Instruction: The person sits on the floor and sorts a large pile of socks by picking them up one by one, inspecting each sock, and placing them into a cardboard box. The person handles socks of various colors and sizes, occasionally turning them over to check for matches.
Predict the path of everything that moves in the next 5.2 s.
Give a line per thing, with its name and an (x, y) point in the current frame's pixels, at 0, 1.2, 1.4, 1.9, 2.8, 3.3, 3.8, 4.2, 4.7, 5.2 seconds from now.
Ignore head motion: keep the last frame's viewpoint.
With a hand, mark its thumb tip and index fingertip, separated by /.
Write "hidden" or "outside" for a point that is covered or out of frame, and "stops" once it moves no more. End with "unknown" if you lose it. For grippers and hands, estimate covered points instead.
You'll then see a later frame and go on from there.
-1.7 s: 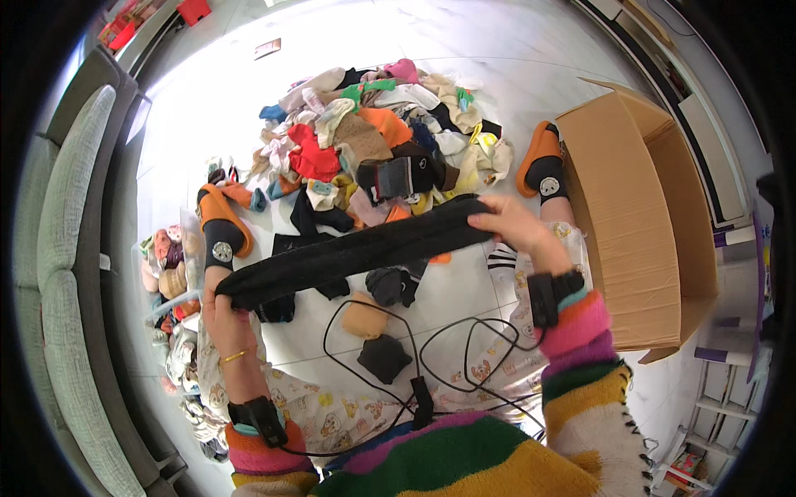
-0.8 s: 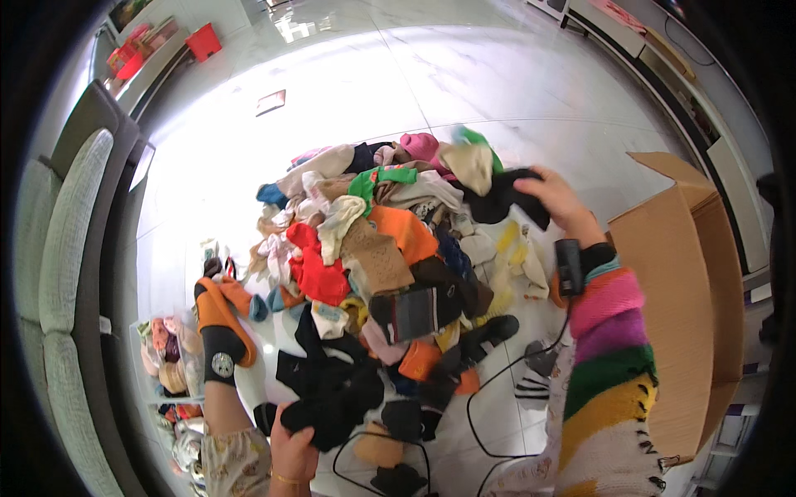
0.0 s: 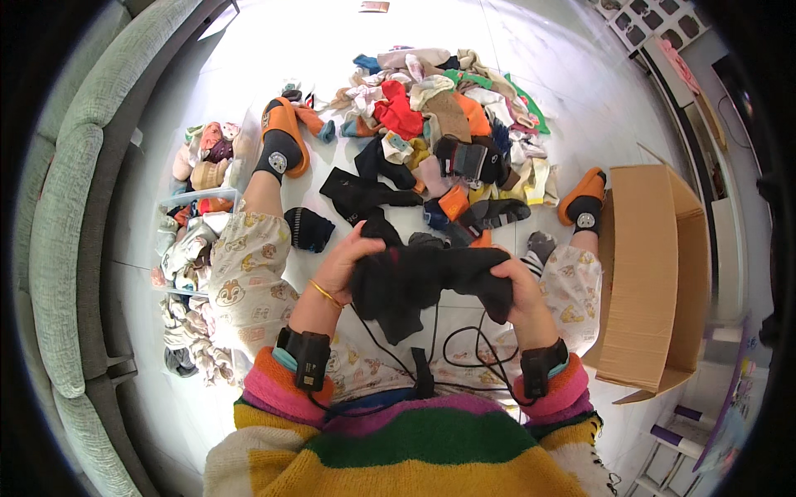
black sock with red cuff trim: (392, 292) (412, 290) (365, 241) (388, 267) (440, 238) (424, 284) (416, 300) (440, 300) (473, 245) (421, 262)
black sock with red cuff trim: (466, 273) (455, 287) (473, 243) (440, 240) (467, 218) (437, 264) (416, 287) (432, 295) (478, 243) (424, 261)
left hand: (368, 234)/(385, 222) (398, 281)/(404, 255) (346, 236)/(352, 215) (372, 231)/(383, 213) (385, 210)/(403, 218) (407, 269)/(420, 248) (391, 264)/(399, 248) (406, 273)/(406, 257) (390, 263)/(390, 249) (405, 247)/(456, 262)
right hand: (496, 267)/(486, 249) (441, 254)/(427, 248) (465, 247)/(466, 238) (443, 229)/(433, 208) (480, 214)/(471, 191) (435, 349)/(415, 319) (444, 361)/(400, 327) (488, 267)/(488, 262) (591, 188)/(593, 156) (465, 245)/(452, 229)

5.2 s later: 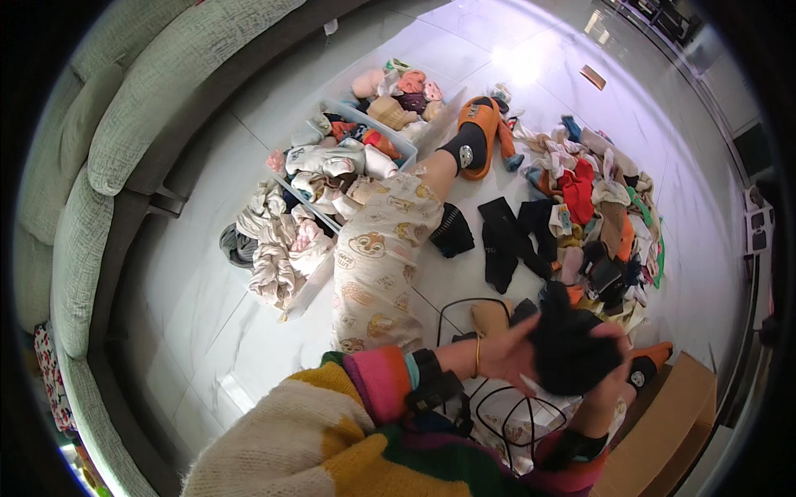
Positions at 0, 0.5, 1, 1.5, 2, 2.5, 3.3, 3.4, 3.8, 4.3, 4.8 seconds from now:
black sock with red cuff trim: (570, 348) (523, 342) (528, 342) (551, 324) (538, 318) (526, 338) (452, 273) (422, 272) (405, 272) stops
black sock with red cuff trim: (570, 348) (523, 342) (528, 342) (551, 324) (538, 318) (526, 338) (452, 273) (422, 272) (405, 272) stops
gray striped sock with black cuff: (603, 273) (603, 273) (603, 273) (603, 273) (603, 273) (603, 273) (603, 273) (603, 273) (603, 273) (603, 273) (584, 261)
left hand: (540, 316)/(562, 353) (512, 323)/(528, 313) (538, 335)/(548, 313) (535, 336)/(554, 315) (528, 324)/(531, 324) (521, 304)/(526, 306) (445, 336)/(453, 335) (437, 330)/(445, 329) (440, 276)/(435, 262) (535, 286)/(539, 274) (575, 232)/(588, 229)
right hand: (599, 355)/(595, 336) (541, 386)/(540, 377) (526, 347)/(540, 324) (556, 336)/(561, 314) (527, 340)/(548, 315) (528, 360)/(537, 330) (461, 287)/(462, 279) (432, 281)/(434, 276) (473, 299)/(477, 292) (577, 266)/(611, 254) (568, 273)/(585, 252)

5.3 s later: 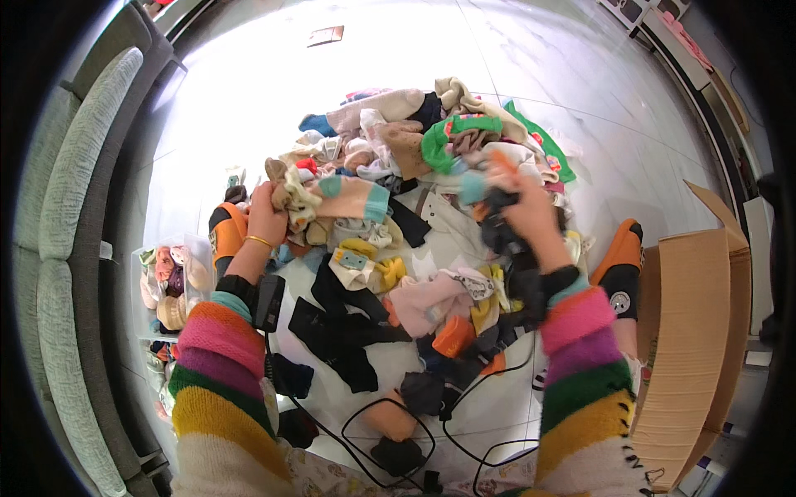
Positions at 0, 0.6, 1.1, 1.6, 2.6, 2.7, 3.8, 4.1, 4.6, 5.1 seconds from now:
gray striped sock with black cuff: (504, 230) (579, 226) (564, 249) (550, 270) hidden hidden hidden hidden hidden hidden
green patterned sock: (450, 134) (450, 134) (441, 160) (578, 128) (416, 274) stops
red sock: (302, 166) (283, 189) (251, 186) stops
peach sock with teal cuff: (348, 199) (326, 170) (317, 177) (308, 185) (308, 185) (308, 185) (308, 185) (308, 185) (317, 185) (398, 176)
left hand: (280, 206)/(280, 188) (266, 161)/(261, 137) (403, 185)/(411, 155) (281, 129)/(281, 115) (382, 252)/(380, 243) (381, 252)/(380, 243) (359, 275)/(382, 249) (380, 262)/(398, 246) (312, 182)/(301, 169) (364, 254)/(372, 243)
right hand: (509, 205)/(511, 181) (594, 199)/(581, 177) (453, 188)/(451, 151) (575, 152)/(575, 141) (455, 156)/(454, 141) (448, 162)/(447, 145) (497, 181)/(499, 147) (500, 235)/(501, 206) (516, 170)/(518, 142) (419, 242)/(406, 208)

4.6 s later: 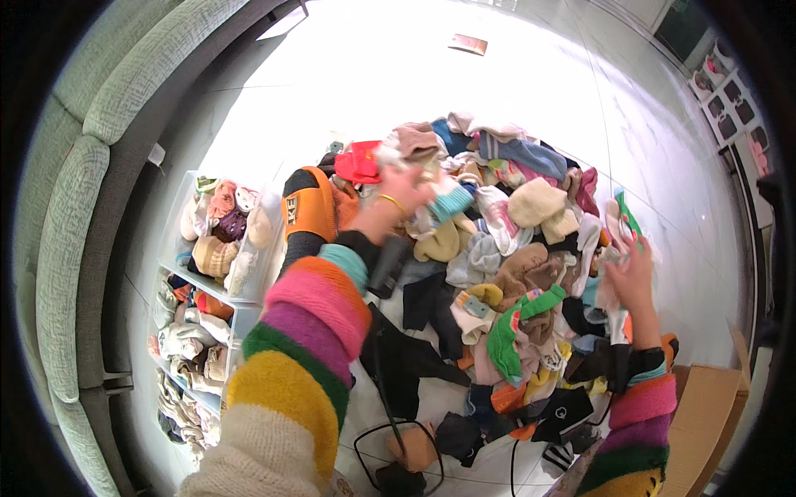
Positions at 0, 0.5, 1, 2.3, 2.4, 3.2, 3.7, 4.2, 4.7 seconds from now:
dark navy sock: (429, 308) (429, 308) (429, 308) (429, 308) (439, 315) (447, 480) outside (389, 488) (392, 441)
gray striped sock with black cuff: hidden hidden hidden hidden hidden hidden hidden (547, 428) (590, 445)
peach sock with teal cuff: (438, 196) (516, 224) (612, 215) (573, 236) stops
left hand: (430, 190)/(422, 171) (456, 285)/(468, 278) (370, 168)/(369, 161) (415, 308)/(399, 285) (411, 301)/(399, 284) (348, 352)/(353, 349) (371, 491)/(384, 493) (331, 447)/(346, 438) (345, 399)/(361, 370)
right hand: (614, 263)/(626, 239) (509, 294)/(511, 257) (632, 264)/(635, 245) (494, 356)/(492, 340) (457, 354)/(460, 341) (577, 418)/(580, 422) outside (553, 423)/(571, 412) (613, 441)/(619, 421)

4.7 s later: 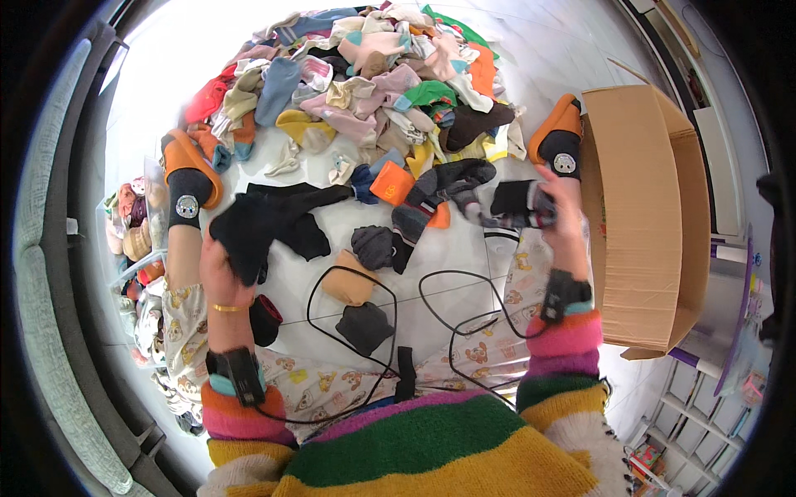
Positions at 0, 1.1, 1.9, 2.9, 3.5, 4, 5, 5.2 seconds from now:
dark navy sock: (252, 226) hidden (293, 241) stops
gray striped sock with black cuff: (522, 205) (522, 242) (383, 212) (417, 217) (341, 279) (295, 263) (363, 276) (363, 267)
gray striped sock with black cuff: (438, 186) (336, 167) (391, 198) (407, 168) (406, 238) (478, 157) (386, 234) (384, 231)
left hand: (235, 240)/(236, 212) (289, 170)/(298, 151) (348, 225)/(354, 208) (339, 235)/(345, 223) (363, 284)/(381, 263) (309, 264)/(303, 207) (365, 279)/(366, 239) (385, 282)/(382, 236)
right hand: (539, 185)/(535, 168) (583, 244)/(577, 79) (370, 236)/(383, 191) (463, 166)/(447, 123) (441, 364)/(412, 329) (463, 200)/(475, 167) (374, 254)/(379, 239) (369, 237)/(377, 188)

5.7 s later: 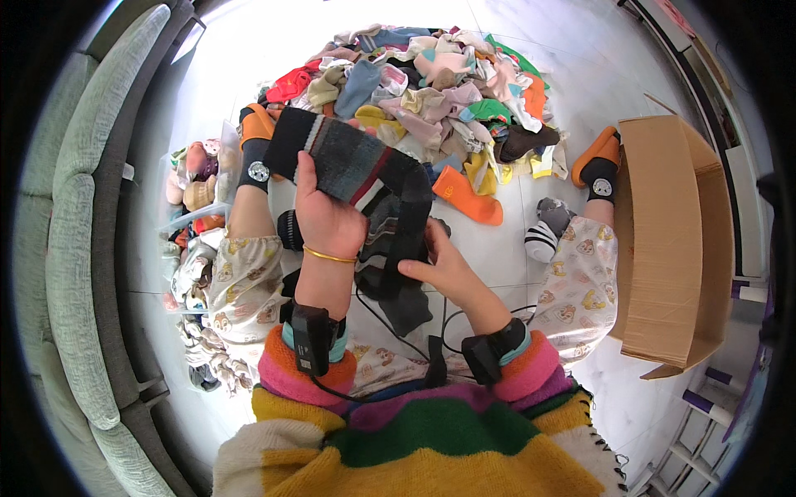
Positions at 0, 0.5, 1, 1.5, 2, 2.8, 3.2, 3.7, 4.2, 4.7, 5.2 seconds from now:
gray striped sock with black cuff: (361, 174) (347, 202) (353, 188) (372, 208) (389, 214) (435, 247) (428, 249) (431, 276) (430, 292) (436, 330) (311, 264)
gray striped sock with black cuff: (379, 230) (377, 230) (359, 225) (379, 217) (393, 221) (435, 247) (428, 249) (431, 276) (430, 292) (436, 330) (311, 264)
left hand: (303, 153)/(340, 123) (277, 172)/(366, 150) (280, 154)/(314, 132) (329, 194)/(389, 185) (352, 203)/(393, 187) (418, 269)/(416, 240) (430, 287)/(431, 276) (418, 285)/(422, 284) (400, 276)/(406, 270) (420, 298)/(428, 294) (312, 254)/(311, 237)
right hand: (399, 265)/(410, 215) (418, 243)/(406, 204) (428, 283)/(410, 232) (424, 235)/(424, 231) (416, 239)/(431, 198) (427, 266)/(451, 220) (450, 265)/(447, 234) (429, 296)/(440, 255) (455, 289)/(445, 268) (445, 317)/(428, 296) (388, 264)/(389, 245)

